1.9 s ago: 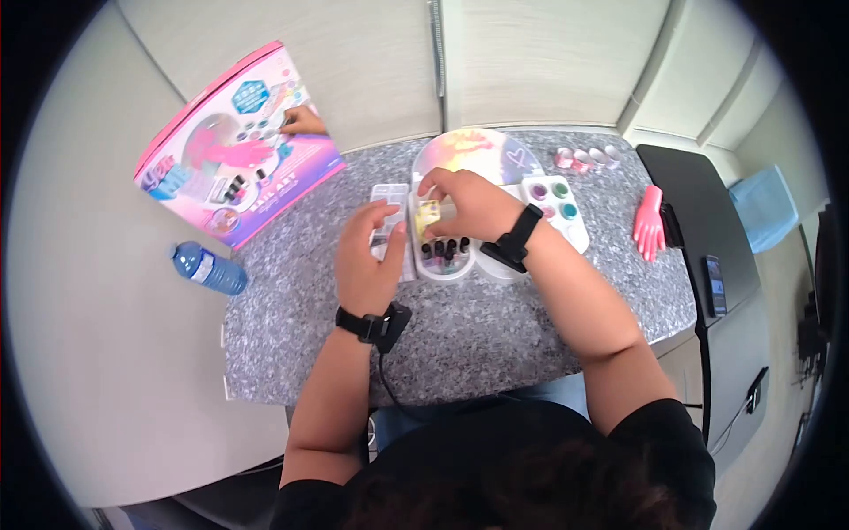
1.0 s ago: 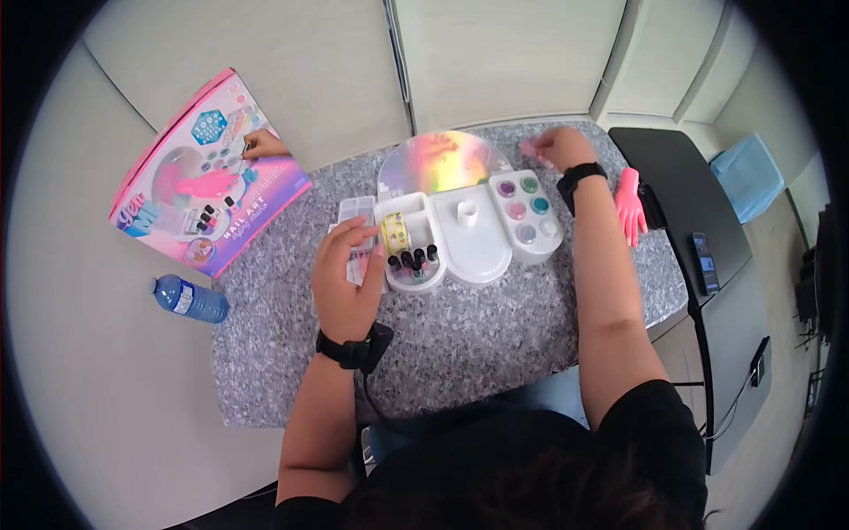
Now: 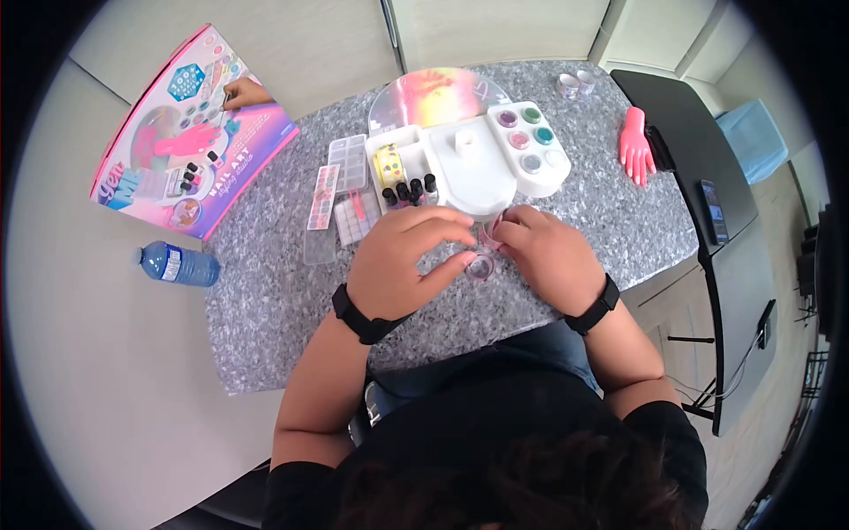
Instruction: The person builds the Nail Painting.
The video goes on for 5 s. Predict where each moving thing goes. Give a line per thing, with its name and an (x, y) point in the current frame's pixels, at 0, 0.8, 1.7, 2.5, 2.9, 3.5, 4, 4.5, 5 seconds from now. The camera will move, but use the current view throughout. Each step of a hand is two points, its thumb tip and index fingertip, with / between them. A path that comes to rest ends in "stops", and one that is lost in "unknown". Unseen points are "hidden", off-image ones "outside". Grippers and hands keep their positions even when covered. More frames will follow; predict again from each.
curled pink sticker strips: (486, 252) hidden (465, 248) (466, 249) (465, 251) (476, 260) stops
curled white sticker strip: (568, 85) (568, 85) (568, 85) (567, 89) (558, 105) (514, 250) (472, 264) stops
left hand: (461, 255)/(466, 237) (460, 281)/(453, 264) (456, 272)/(451, 259) (465, 269)/(461, 227) (465, 268)/(464, 237) (479, 280)/(490, 243) (455, 284)/(443, 259) (448, 283)/(429, 258) (458, 286)/(457, 248)
right hand: (514, 249)/(507, 238) (513, 280)/(492, 269) (516, 243)/(510, 238) (584, 90)/(572, 81) (582, 114)/(576, 107) (535, 272)/(531, 261) (497, 282)/(499, 263) (503, 272)/(506, 255) (500, 273)/(501, 257)

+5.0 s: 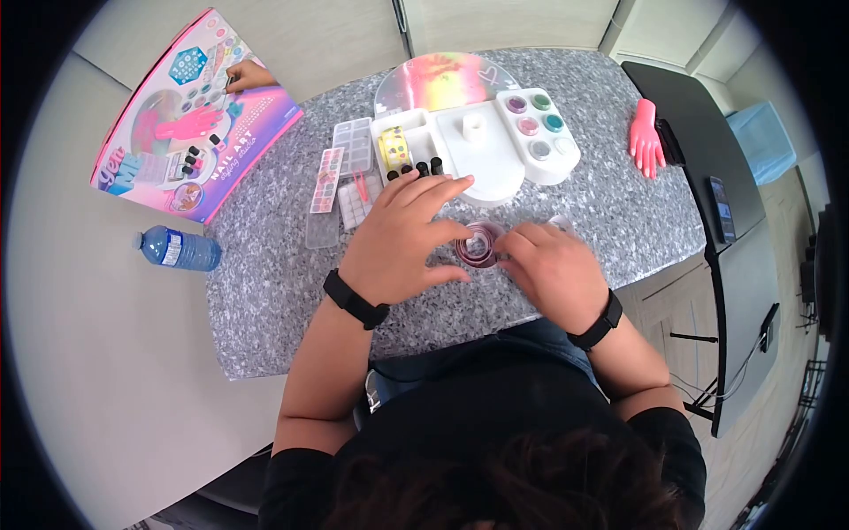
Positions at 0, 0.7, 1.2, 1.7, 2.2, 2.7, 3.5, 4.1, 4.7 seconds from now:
curled pink sticker strips: (478, 245) (493, 247) (490, 245) (491, 242) (483, 237) (473, 229) (474, 228) (464, 202) (399, 137)
curled white sticker strip: (480, 246) hidden hidden hidden (483, 237) (474, 228) (474, 227) (463, 200) (395, 135)
curled white sticker strip: (558, 224) (554, 234) (528, 231) (492, 242) (483, 238) (473, 229) (474, 229) (465, 204) (406, 143)
left hand: (462, 273)/(463, 234) (488, 289)/(506, 225) (497, 284)/(517, 218) (461, 251)/(464, 239) (467, 262)/(460, 242) (467, 250)/(456, 218) (470, 255)/(456, 213) (452, 225)/(450, 215) (395, 172)/(385, 155)
right hand: (506, 261)/(507, 244) (559, 250)/(559, 220) (544, 250)/(543, 239) (525, 265)/(508, 253) (513, 266)/(502, 253) (508, 251)/(492, 237) (501, 249)/(488, 220) (490, 222)/(485, 178) (413, 145)/(400, 102)

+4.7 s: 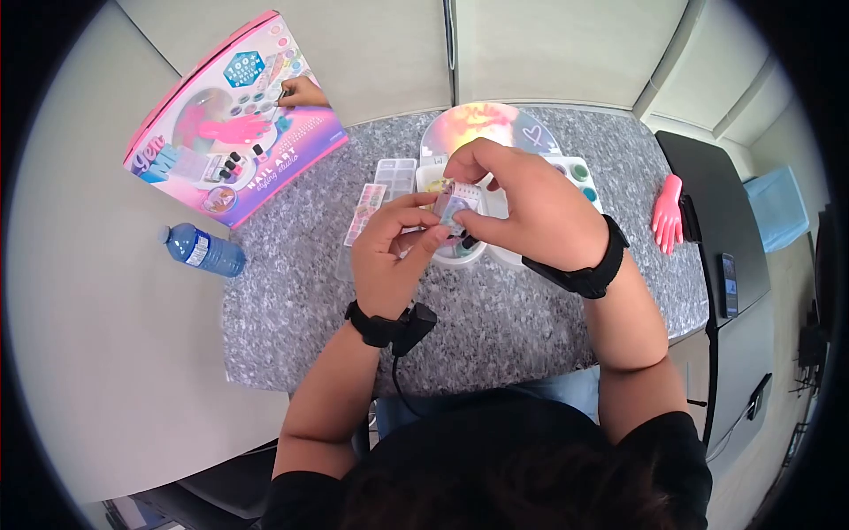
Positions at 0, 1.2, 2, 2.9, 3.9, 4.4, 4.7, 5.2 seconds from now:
curled pink sticker strips: (458, 205) (463, 213) (485, 228) stops
clear compartment box: (395, 176) (397, 182) (421, 155) (455, 166) stops
adhesive tab grid sheet: (400, 244) (400, 244) hidden (400, 242) (459, 175) hidden hidden hidden
clear plastic sheet: (358, 264) (358, 264) (358, 264) (358, 264) (358, 264) (357, 257) (389, 224) (458, 166)
left hand: (442, 229)/(434, 211) (405, 196)/(378, 163) (430, 180)/(395, 118) (384, 255)/(365, 203) (368, 276)/(374, 220) (361, 284)/(366, 223) (396, 256)/(385, 191) (367, 202)/(333, 167)
right hand: (467, 212)/(461, 167) (470, 223)/(464, 196) (464, 160)/(468, 138) (480, 165)/(477, 126) (478, 166)/(479, 152) (474, 182)/(478, 177) (460, 181)/(458, 166) (468, 161)/(470, 142)

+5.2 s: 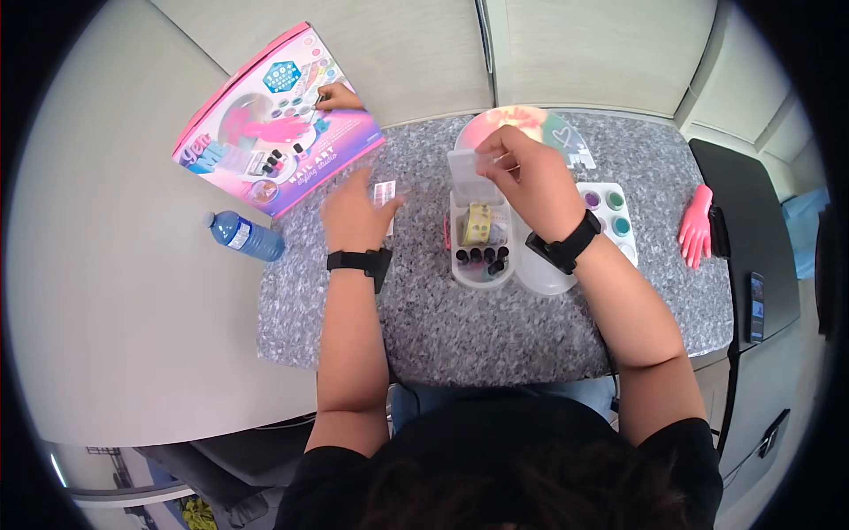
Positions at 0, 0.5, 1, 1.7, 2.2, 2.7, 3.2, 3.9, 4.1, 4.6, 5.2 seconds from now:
pink patterned nail sheet: (385, 201) (385, 206) (393, 207) (427, 191) (454, 195) (462, 188) (460, 193) hidden hidden hidden hidden
small pink nail tools: (447, 235) (447, 235) (447, 235) (447, 235) (444, 231) (438, 238) (439, 240) (446, 204) (443, 200) (453, 184) (450, 190)
left hand: (397, 200)/(365, 166) (392, 218)/(374, 195) (393, 219)/(373, 191) (422, 193)/(417, 190) (438, 235)/(438, 210) (441, 247)/(435, 230) (435, 243)/(431, 232) (442, 206)/(444, 206) (435, 209)/(438, 200) (436, 210)/(430, 190) (436, 210)/(433, 199)
right hand: (483, 165)/(485, 147) (491, 187)/(495, 178) (493, 191)/(493, 178) (463, 185)/(463, 163) (475, 182)/(478, 176) (482, 176)/(488, 173) (472, 185)/(475, 156) (450, 214)/(452, 194) (454, 205)/(453, 194) (461, 191)/(464, 172) (462, 197)/(456, 173)

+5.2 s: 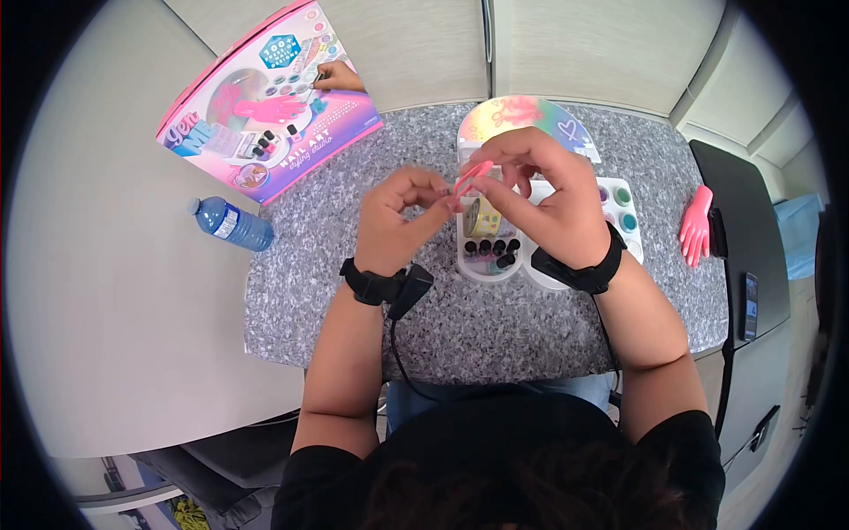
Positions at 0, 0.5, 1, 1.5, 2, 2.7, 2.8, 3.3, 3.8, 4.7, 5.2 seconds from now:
holographic semicircular backdrop: (527, 123) (527, 123) (527, 123) (527, 123) (527, 123) (527, 123) (527, 123) (527, 123) (527, 123) (527, 123) (535, 142)
pink practice hand: (695, 225) (695, 225) (695, 225) (695, 225) (688, 217) (682, 210) (673, 212) (581, 211) (557, 209) (552, 217) (552, 217)
small pink nail tools: (471, 178) (476, 176) (507, 181) stops
left hand: (447, 199)/(443, 187) (448, 198)/(442, 191) (461, 201)/(458, 183) (470, 205)/(469, 180) (471, 199)/(464, 163) (455, 190)/(451, 167) (451, 188)/(447, 166) (451, 204)/(448, 171) (454, 208)/(450, 176) (431, 136)/(433, 125) (444, 142)/(447, 141)
right hand: (484, 185)/(480, 160) (479, 185)/(482, 161) (520, 176)/(527, 169) (521, 181)/(523, 180) (675, 176)/(693, 168) (681, 248)/(695, 217) (688, 247)/(680, 209) (583, 268)/(597, 212) (551, 263)/(571, 213) (647, 132)/(613, 142) (621, 145)/(601, 149)

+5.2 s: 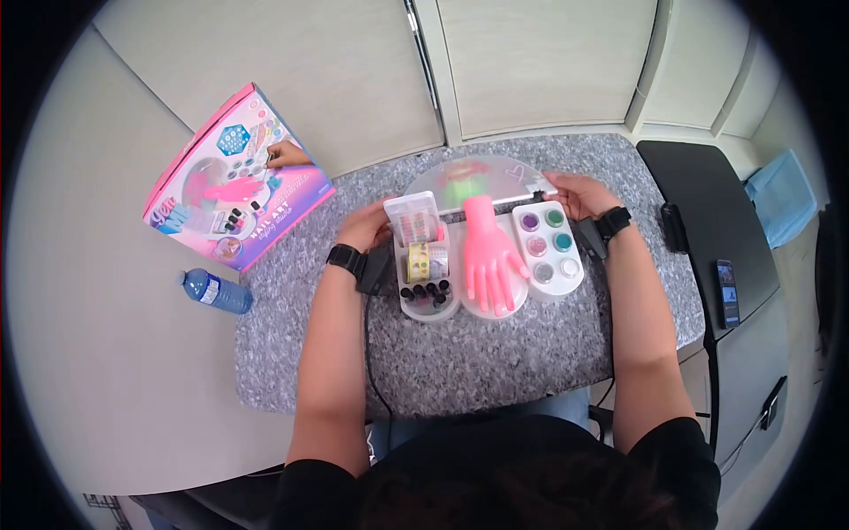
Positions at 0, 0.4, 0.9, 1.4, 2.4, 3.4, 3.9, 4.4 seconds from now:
white nail studio base: (488, 258) (488, 258) (488, 258) (488, 258) (469, 198) stops
holographic semicircular backdrop: (475, 183) (474, 157) (479, 184) (480, 186) (459, 128) stops
pink practice hand: (491, 252) (491, 252) (491, 252) (491, 252) (468, 179) stops
yellow sticker roll: (419, 261) (419, 261) (419, 261) (419, 261) (404, 191) stops
curled pink sticker strips: (439, 260) (439, 260) (439, 260) (439, 260) (421, 191) stops
clear compartment box: (413, 213) (413, 213) (413, 213) (413, 213) (398, 153) stops
pink patterned nail sheet: (417, 227) (417, 227) (417, 227) (417, 227) (403, 162) stops
small pink nail tools: (442, 231) (442, 231) (442, 231) (442, 231) (423, 169) stops
left hand: (388, 200)/(394, 196) (390, 196)/(393, 177) (392, 213)/(401, 205) (386, 225)/(398, 214) (364, 199)/(382, 192) (354, 206)/(378, 223) (349, 207)/(366, 228) (320, 210)/(339, 225)
right hand: (554, 168)/(537, 176) (558, 171)/(544, 161) (562, 182)/(550, 181) (554, 188)/(549, 191) (566, 167)/(540, 173) (554, 179)/(550, 175) (562, 177)/(550, 171) (580, 170)/(561, 171)

